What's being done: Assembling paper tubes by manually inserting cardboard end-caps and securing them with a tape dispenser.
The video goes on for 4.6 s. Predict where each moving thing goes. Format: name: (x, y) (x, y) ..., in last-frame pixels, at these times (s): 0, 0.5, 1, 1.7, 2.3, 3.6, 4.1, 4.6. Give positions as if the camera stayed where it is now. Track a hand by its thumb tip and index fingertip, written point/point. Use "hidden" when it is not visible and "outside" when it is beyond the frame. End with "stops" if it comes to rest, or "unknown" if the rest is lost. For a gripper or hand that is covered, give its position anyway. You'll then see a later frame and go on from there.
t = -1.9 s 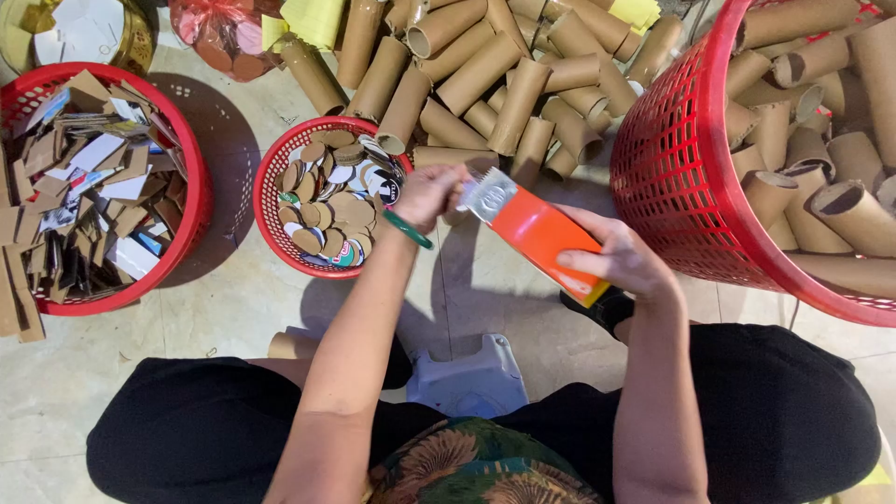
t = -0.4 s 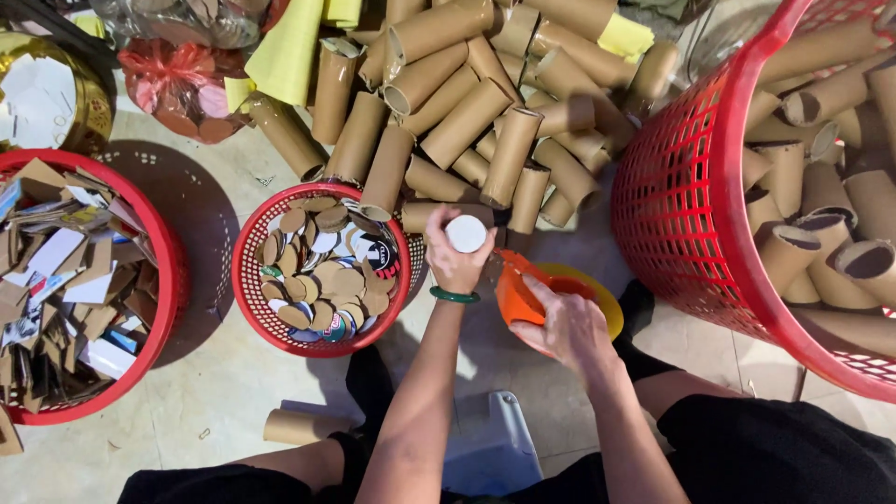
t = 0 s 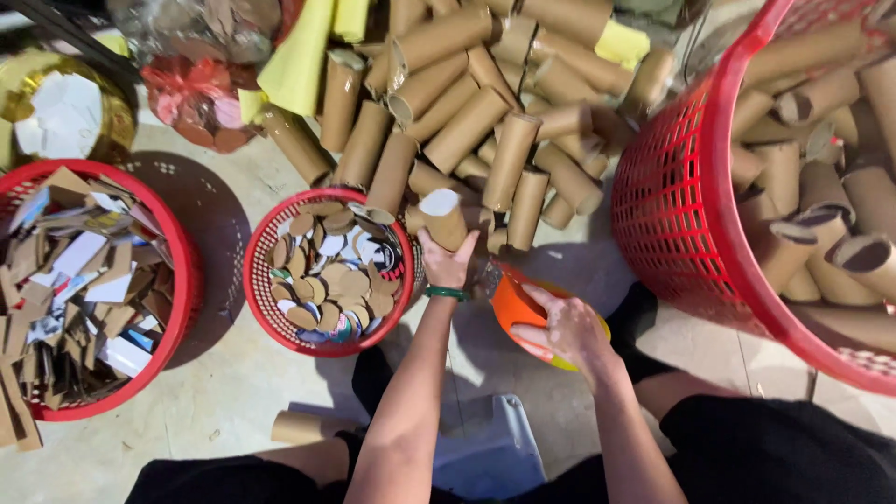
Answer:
orange tape dispenser: (535, 311) (529, 309) (528, 279) (519, 280) (518, 285) (512, 306) (528, 316) (515, 312)
cardboard tube with white cap: (444, 220) (466, 86) (501, 118) stops
brown cardboard tube: (392, 175) (396, 180) (438, 252) (455, 279) (455, 279) (455, 279) (455, 279) (446, 280)
brown cardboard disc: hidden hidden hidden hidden (380, 261) hidden (449, 258) (456, 264)
left hand: (476, 233)/(429, 225) (414, 219)/(361, 199) (449, 257)/(414, 231) (396, 265)/(378, 249) (393, 266)/(362, 251) (458, 244)/(466, 247) (428, 242)/(423, 246) (438, 250)/(441, 244)
right hand: (514, 331)/(529, 285) (514, 329)/(532, 280) (527, 292)/(542, 253) (519, 291)/(531, 255) (516, 296)/(530, 258) (527, 328)/(520, 282) (524, 327)/(530, 289) (508, 322)/(519, 285)

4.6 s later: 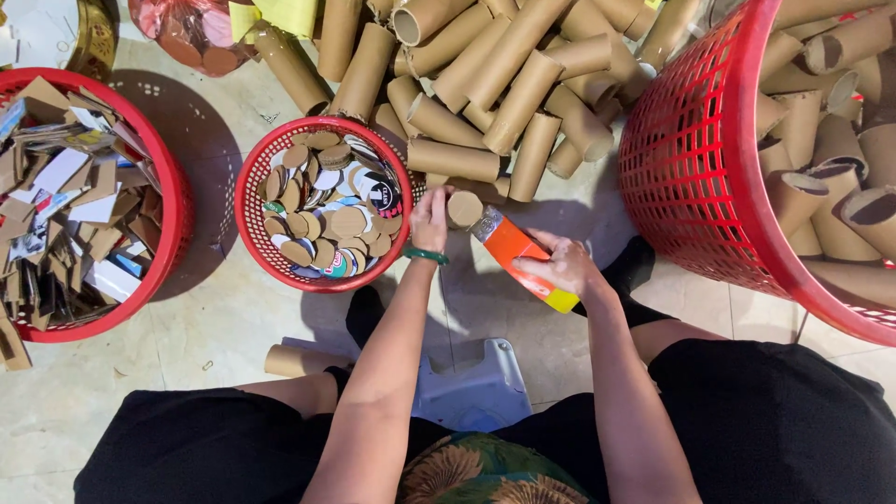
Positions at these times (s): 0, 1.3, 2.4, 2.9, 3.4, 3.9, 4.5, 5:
orange tape dispenser: (524, 258) (523, 252) (523, 260) (537, 245) (518, 260) (552, 238) (548, 230) (543, 235)
brown cardboard tube: (462, 216) hidden (466, 204) (472, 188) (469, 193) (491, 124) outside outside
brown cardboard tube: (454, 160) (454, 160) (454, 160) (454, 160) (454, 160) (454, 160) (488, 177) (484, 200)
brown cardboard disc: (465, 209) hidden (467, 204) (473, 190) (470, 194) (469, 79) (488, 40) (505, 4)
left hand: (447, 194)/(450, 187) (467, 191)/(474, 203) (480, 202)/(468, 181) (488, 188)/(481, 175) (497, 203)/(467, 170) (472, 101)/(428, 102) (461, 201)/(461, 157) (475, 220)/(475, 197)
right hand: (517, 266)/(529, 232) (539, 278)/(530, 230) (513, 266)/(522, 232) (501, 271)/(516, 225) (509, 271)/(525, 237) (546, 244)/(558, 212) (544, 237)/(558, 204) (538, 243)/(554, 208)

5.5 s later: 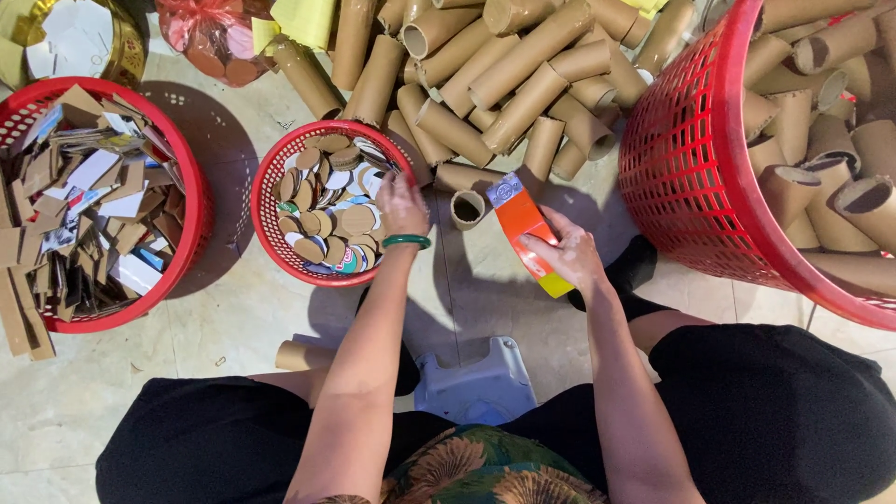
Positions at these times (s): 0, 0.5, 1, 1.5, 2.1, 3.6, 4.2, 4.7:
orange tape dispenser: (531, 234) (521, 236) (528, 236) (528, 238) (529, 239) (531, 228) (543, 256) (515, 256)
cardboard disc with black printed side: (382, 200) (381, 203) (452, 204) (454, 203) (464, 209) stops
left hand: (414, 187)/(404, 170) (390, 214)/(382, 199) (471, 212)/(461, 180) (461, 221)/(446, 199) (452, 202)/(448, 198) (468, 196)/(437, 169) (445, 167)/(448, 175) (444, 192)/(436, 198)
right hand: (523, 241)/(540, 207) (519, 243)/(528, 212) (526, 242)/(536, 212) (525, 244)/(541, 212) (525, 245)/(539, 215) (537, 247)/(540, 208) (553, 272)/(548, 235) (510, 265)/(518, 234)

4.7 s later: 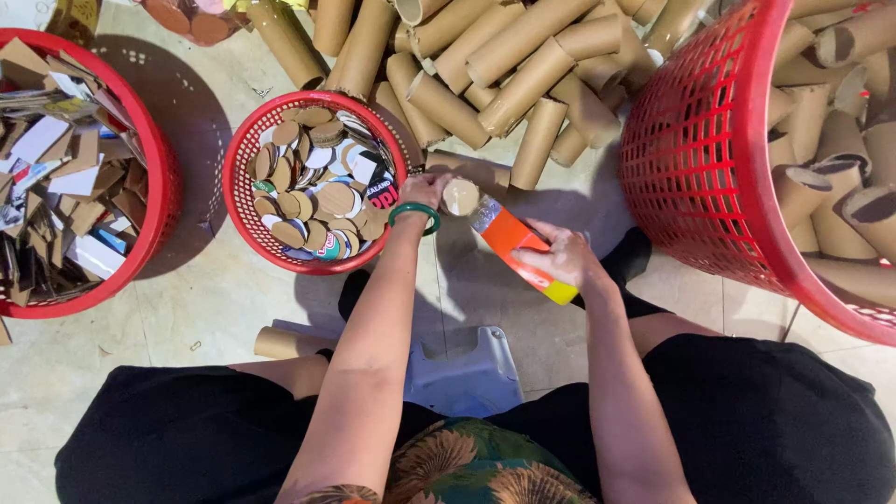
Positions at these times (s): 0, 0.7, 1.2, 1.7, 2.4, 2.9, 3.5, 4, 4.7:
orange tape dispenser: (522, 248) (548, 247) (529, 225) (544, 242) (521, 242) (528, 254) (534, 227) (543, 205) (541, 204)
brown cardboard tube: (459, 202) (477, 193) (455, 196) (455, 196) (471, 172) (476, 153) (473, 156) hidden hidden
cardboard disc with black printed side: (461, 196) (479, 192) (468, 185) (458, 178) (469, 183) (471, 174) (459, 160) hidden hidden
left hand: (446, 174)/(438, 180) (487, 204)/(475, 167) (465, 156)/(472, 174) (444, 141)/(447, 153) (478, 173)/(470, 159) (485, 172)/(473, 158) (487, 179)/(448, 157) (457, 101)/(441, 106) (486, 192)/(493, 175)
right hand: (517, 257)/(526, 223) (512, 268)/(527, 221) (540, 251)/(538, 202) (558, 264)/(550, 228) (513, 249)/(530, 216) (509, 261)/(530, 230) (533, 237)/(542, 203) (542, 216)/(555, 184) (540, 209)/(547, 179)

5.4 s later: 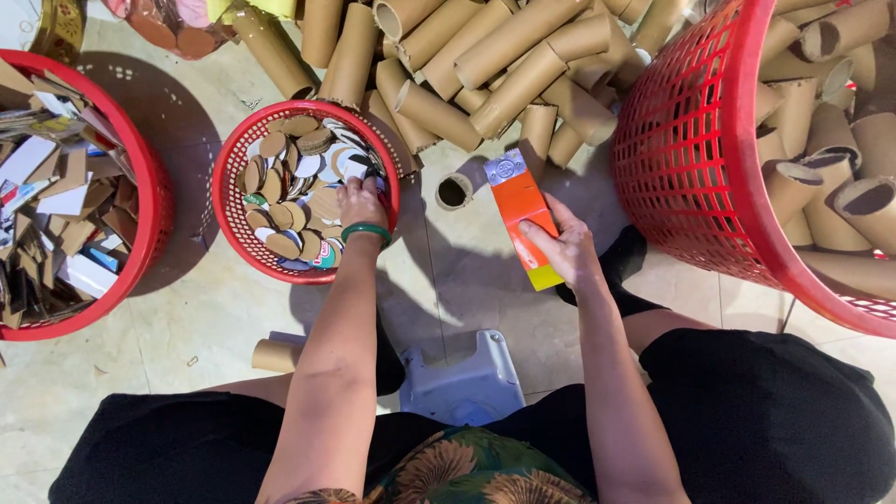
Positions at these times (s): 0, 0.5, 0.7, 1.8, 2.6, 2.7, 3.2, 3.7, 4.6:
orange tape dispenser: (526, 220) (529, 225) (529, 225) (531, 222) (514, 238) (527, 243) (509, 244) stops
cardboard disc with red and black print: (370, 183) (454, 190) (440, 166) (452, 188) (450, 183) (449, 182) (453, 190) (458, 193) (447, 178)
left hand: (371, 197)/(373, 182) (434, 180)/(432, 175) (429, 169)/(426, 160) (453, 209)/(438, 163) (457, 171)/(459, 180) (434, 148)/(436, 156) (442, 168)/(429, 170) (477, 203)/(447, 171) (455, 185)/(464, 192)
right hand: (523, 227)/(536, 193) (526, 229)/(537, 196) (526, 230)/(538, 198) (528, 229)/(538, 197) (529, 261)/(522, 217) (544, 264)/(536, 224) (504, 253)/(515, 216) (502, 255)/(514, 221) (522, 264)/(514, 216)

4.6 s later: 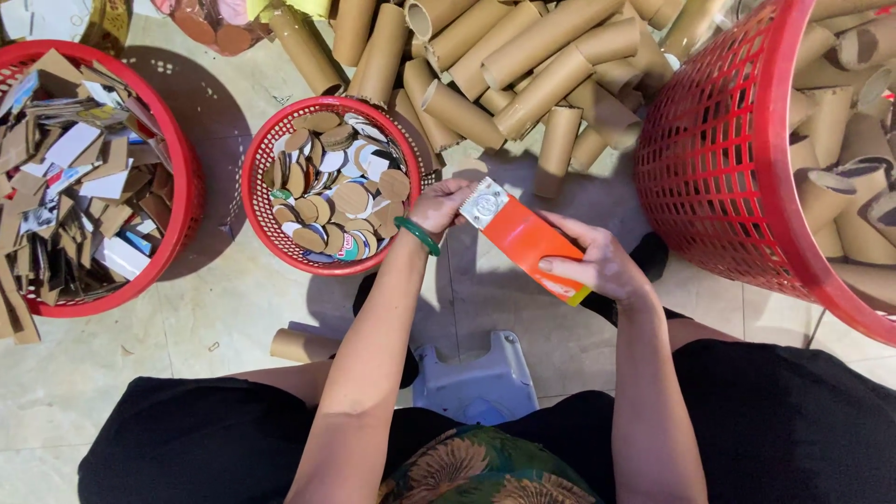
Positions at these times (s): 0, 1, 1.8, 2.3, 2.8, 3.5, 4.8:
orange tape dispenser: (528, 241) (525, 235) (528, 233) (537, 214) (536, 208) (539, 223) (523, 217)
brown cardboard tube: (463, 189) (481, 176) (470, 151) (458, 57) (441, 79) stops
brown cardboard tube: (462, 115) (462, 115) (462, 115) (462, 115) (460, 139) (462, 185) (462, 185)
cardboard disc with red and black print: (468, 178) (482, 172) (469, 149) (406, 36) hidden hidden hidden
left hand: (476, 185)/(484, 192) (496, 164)/(486, 149) (492, 158)/(453, 136) (424, 60)/(413, 59) (468, 152)/(464, 148) (404, 191)/(410, 173) (446, 156)/(467, 167)
right hand: (542, 266)/(535, 218) (521, 242)/(537, 209) (515, 238)/(532, 209) (535, 222)/(548, 192) (535, 217)/(551, 187) (536, 231)/(551, 198) (537, 247)/(539, 196)

